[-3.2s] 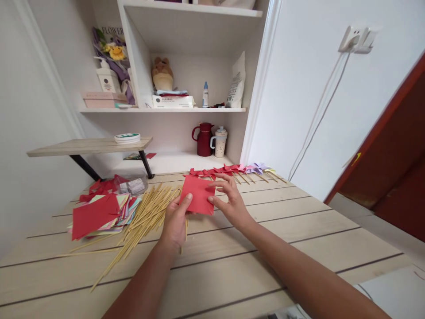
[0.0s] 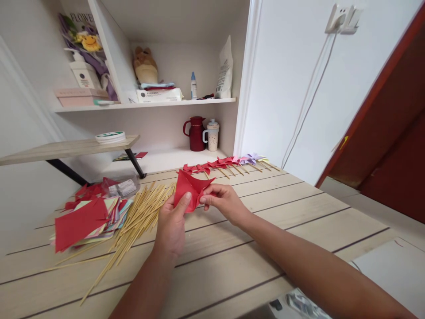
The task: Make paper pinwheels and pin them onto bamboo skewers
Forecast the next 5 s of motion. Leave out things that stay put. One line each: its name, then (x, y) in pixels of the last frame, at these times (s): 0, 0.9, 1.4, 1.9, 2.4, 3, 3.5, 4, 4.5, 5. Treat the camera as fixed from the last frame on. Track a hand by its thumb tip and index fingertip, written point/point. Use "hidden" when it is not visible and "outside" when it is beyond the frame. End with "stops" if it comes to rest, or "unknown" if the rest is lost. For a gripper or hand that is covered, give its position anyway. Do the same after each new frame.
red paper square with diagonal cuts: (191, 190) (197, 194) (196, 190) (197, 194) (205, 201) (213, 187) (207, 191) (200, 192) (202, 196) (202, 199)
left hand: (192, 192)/(192, 186) (196, 195)/(194, 192) (193, 192)/(191, 189) (194, 193)/(192, 189) (199, 196)/(196, 191) (200, 202)/(207, 190) (204, 204)/(205, 204) (196, 199)/(194, 201) (200, 202)/(198, 209) (199, 204)/(197, 213)
right hand: (198, 199)/(203, 201) (198, 198)/(201, 203) (199, 198)/(202, 199) (202, 194)/(203, 182) (203, 192)/(204, 193) (214, 176)/(212, 180) (210, 178)/(209, 188) (205, 190)/(205, 192) (204, 190)/(202, 196) (200, 201)/(202, 201)

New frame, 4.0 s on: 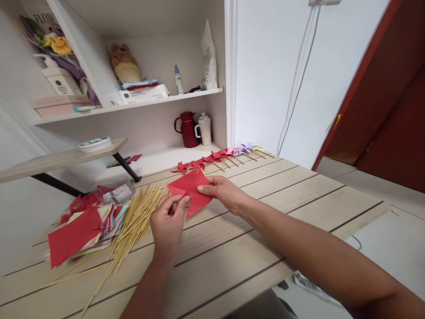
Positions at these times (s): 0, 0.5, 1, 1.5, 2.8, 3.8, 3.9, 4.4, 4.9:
red paper square with diagonal cuts: (191, 191) (194, 194) (194, 197) (193, 199) (189, 197) (189, 197) (189, 197) (191, 199) (191, 195)
left hand: (187, 198)/(186, 200) (192, 201)/(191, 208) (192, 203)/(191, 212) (191, 204)/(191, 211) (191, 196)/(189, 191) (192, 198)/(189, 192) (192, 198)/(189, 193) (197, 200)/(194, 197) (192, 194)/(192, 189)
right hand: (194, 188)/(196, 190) (194, 188)/(194, 194) (191, 199)/(194, 199) (190, 200)/(193, 200) (191, 191)/(191, 192) (193, 187)/(195, 192) (193, 187)/(193, 190) (190, 193)/(193, 189) (192, 187)/(193, 185)

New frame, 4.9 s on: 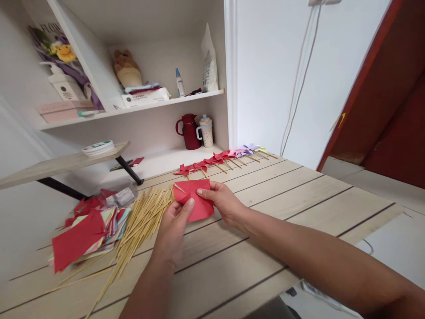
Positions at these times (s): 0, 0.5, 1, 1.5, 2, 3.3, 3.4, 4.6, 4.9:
red paper square with diagonal cuts: (194, 198) (198, 191) (197, 194) (196, 198) stops
left hand: (194, 197)/(194, 192) (171, 190)/(192, 192) (193, 197)/(194, 193) (194, 198)/(196, 197) (194, 200)/(195, 197) (185, 195)/(174, 196) (182, 195)/(167, 197) (191, 203)/(189, 207) (190, 203)/(190, 206)

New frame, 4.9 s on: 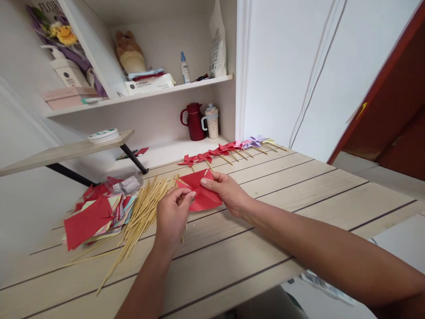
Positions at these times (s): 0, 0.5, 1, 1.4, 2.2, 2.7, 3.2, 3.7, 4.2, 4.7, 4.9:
left hand: (194, 192)/(194, 195) (185, 183)/(175, 175) (195, 188)/(188, 182) (194, 189)/(196, 189) (196, 192)/(197, 192) (195, 191)/(195, 195) (196, 192)/(194, 195) (191, 184)/(188, 180) (198, 188)/(197, 185) (197, 190)/(196, 187) (193, 189)/(193, 187)
right hand: (199, 180)/(200, 183) (199, 182)/(203, 179) (200, 180)/(205, 177) (194, 189)/(201, 188) (197, 184)/(202, 187) (195, 187)/(197, 185) (194, 192)/(200, 186) (198, 182)/(205, 176) (197, 185)/(203, 180) (196, 187)/(202, 182) (199, 181)/(203, 170)

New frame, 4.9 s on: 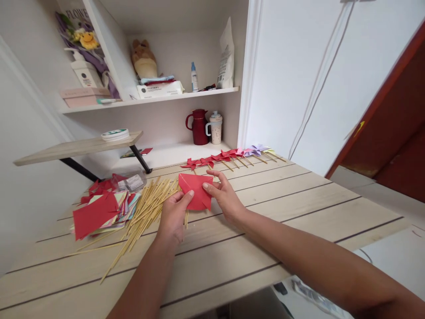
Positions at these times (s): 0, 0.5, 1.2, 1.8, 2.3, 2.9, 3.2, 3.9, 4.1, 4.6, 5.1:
red paper square with diagonal cuts: (196, 191) (186, 191) (190, 192) (187, 191) (192, 189) (193, 187) (192, 187) (193, 188) (193, 187) (195, 189) (197, 189)
left hand: (197, 190)/(196, 189) (185, 188)/(186, 187) (190, 190)/(191, 188) (187, 189)/(187, 187) (193, 191)/(192, 191) (196, 191)/(196, 191) (193, 190)/(193, 190) (196, 190)/(195, 190) (197, 191)/(195, 193) (198, 192)/(196, 196) (198, 192)/(197, 198)
right hand: (203, 184)/(207, 174) (199, 192)/(207, 182) (195, 199)/(193, 196) (197, 198)/(192, 194) (193, 202)/(194, 202) (195, 196)/(199, 200) (195, 199)/(196, 197) (196, 195)/(200, 197) (195, 197)/(200, 199) stops

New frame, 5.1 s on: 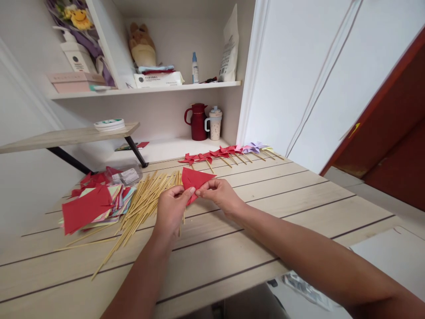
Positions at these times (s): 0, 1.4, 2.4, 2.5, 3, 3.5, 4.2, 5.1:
red paper square with diagonal cuts: (196, 183) (199, 184) (199, 179) (199, 180) (198, 199) (210, 222) (226, 248) (218, 208)
left hand: (197, 187)/(195, 193) (193, 188)/(194, 191) (159, 172)/(178, 170) (159, 172)/(179, 170) (192, 184)/(194, 184) (189, 180)/(198, 188) (206, 232)/(211, 227) (204, 201)/(207, 208)
right hand: (195, 193)/(200, 195) (198, 194)/(199, 186) (204, 176)/(197, 179) (203, 177)/(197, 179) (201, 198)/(203, 200) (201, 188)/(207, 192) (213, 197)/(217, 200) (208, 184)/(204, 191)

